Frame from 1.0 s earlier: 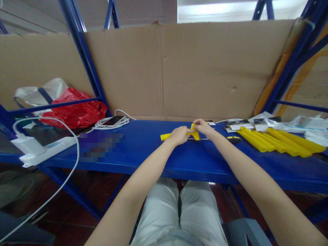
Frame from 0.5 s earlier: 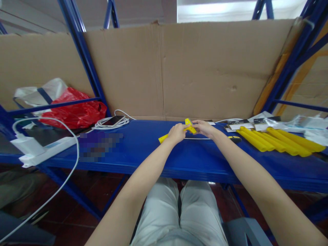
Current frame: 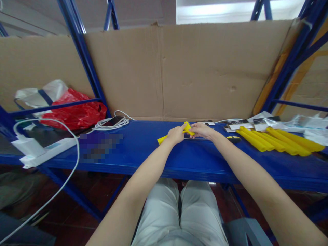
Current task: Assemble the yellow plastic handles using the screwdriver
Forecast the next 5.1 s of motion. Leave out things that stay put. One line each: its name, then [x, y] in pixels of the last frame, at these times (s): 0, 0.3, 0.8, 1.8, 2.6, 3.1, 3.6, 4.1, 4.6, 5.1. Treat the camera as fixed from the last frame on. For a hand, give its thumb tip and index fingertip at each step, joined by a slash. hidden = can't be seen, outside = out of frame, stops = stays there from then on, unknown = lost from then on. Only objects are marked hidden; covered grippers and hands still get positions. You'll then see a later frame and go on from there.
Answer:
left hand: [183, 133]/[186, 123] [181, 133]/[185, 125] [182, 132]/[186, 124] [183, 133]/[187, 126] [183, 133]/[187, 126] [182, 130]/[185, 122] [187, 127]/[187, 126] [187, 130]/[187, 128] stops
right hand: [188, 132]/[187, 130] [188, 131]/[187, 129] [189, 125]/[188, 127] [216, 132]/[212, 127] [215, 131]/[213, 131] [203, 125]/[204, 124] [189, 123]/[193, 121] [189, 126]/[192, 124] [188, 127]/[190, 126] [189, 125]/[189, 124]

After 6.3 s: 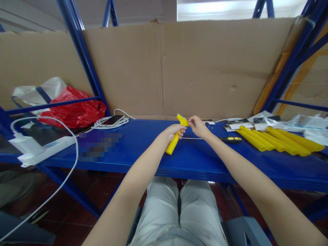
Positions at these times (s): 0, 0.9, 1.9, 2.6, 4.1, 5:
yellow plastic T-shaped scraper handle: [176, 137] [176, 136] [176, 135] [176, 135] [169, 135] [170, 136]
long screwdriver with black and yellow grip: [218, 139] [218, 139] [218, 139] [217, 137] [223, 112] [221, 112]
left hand: [186, 129]/[185, 127] [186, 129]/[185, 127] [183, 125]/[182, 123] [183, 125]/[181, 123] [176, 128]/[174, 125] [177, 128]/[175, 126]
right hand: [190, 123]/[190, 123] [189, 123]/[190, 122] [221, 138]/[220, 136] [223, 138]/[225, 135] [238, 102]/[237, 104] [237, 102]/[239, 104]

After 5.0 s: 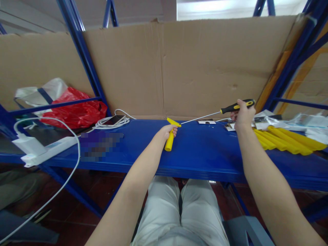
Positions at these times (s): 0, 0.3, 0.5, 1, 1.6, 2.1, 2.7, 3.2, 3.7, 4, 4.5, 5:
long screwdriver with black and yellow grip: [222, 111] [222, 111] [222, 111] [222, 111] [223, 111] [223, 113] [216, 112] [216, 112] [214, 113] [213, 115] [210, 113] [211, 112]
right hand: [238, 101]/[240, 103] [238, 102]/[240, 103] [237, 102]/[239, 103] [238, 101]/[240, 103] [239, 101]/[242, 104] [238, 103]/[241, 106] [242, 102]/[233, 104] [239, 102]/[238, 104] [235, 101]/[241, 108] [229, 102]/[236, 109] [235, 100]/[230, 108] [233, 98]/[232, 108]

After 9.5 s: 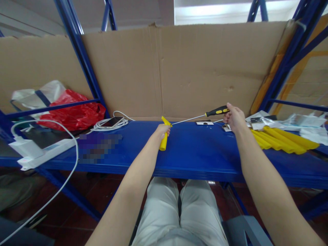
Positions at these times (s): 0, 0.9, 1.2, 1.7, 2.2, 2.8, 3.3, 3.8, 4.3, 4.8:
long screwdriver with black and yellow grip: [207, 114] [205, 112] [205, 114] [205, 114] [205, 114] [205, 113] [202, 107] [204, 112] stops
right hand: [226, 100]/[229, 108] [225, 101]/[228, 108] [225, 101]/[228, 108] [229, 99]/[228, 109] [227, 100]/[228, 110] [228, 100]/[228, 108] [224, 92]/[225, 101] [223, 99]/[222, 105] unknown

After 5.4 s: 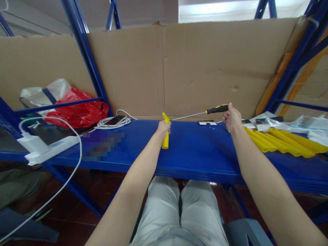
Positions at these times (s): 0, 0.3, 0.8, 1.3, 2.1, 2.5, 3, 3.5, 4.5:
right hand: [229, 99]/[229, 109] [229, 100]/[229, 110] [229, 99]/[228, 109] [230, 100]/[229, 110] [229, 99]/[231, 109] [228, 100]/[230, 109] [228, 101]/[228, 109] [224, 103]/[228, 110] [224, 107]/[228, 111]

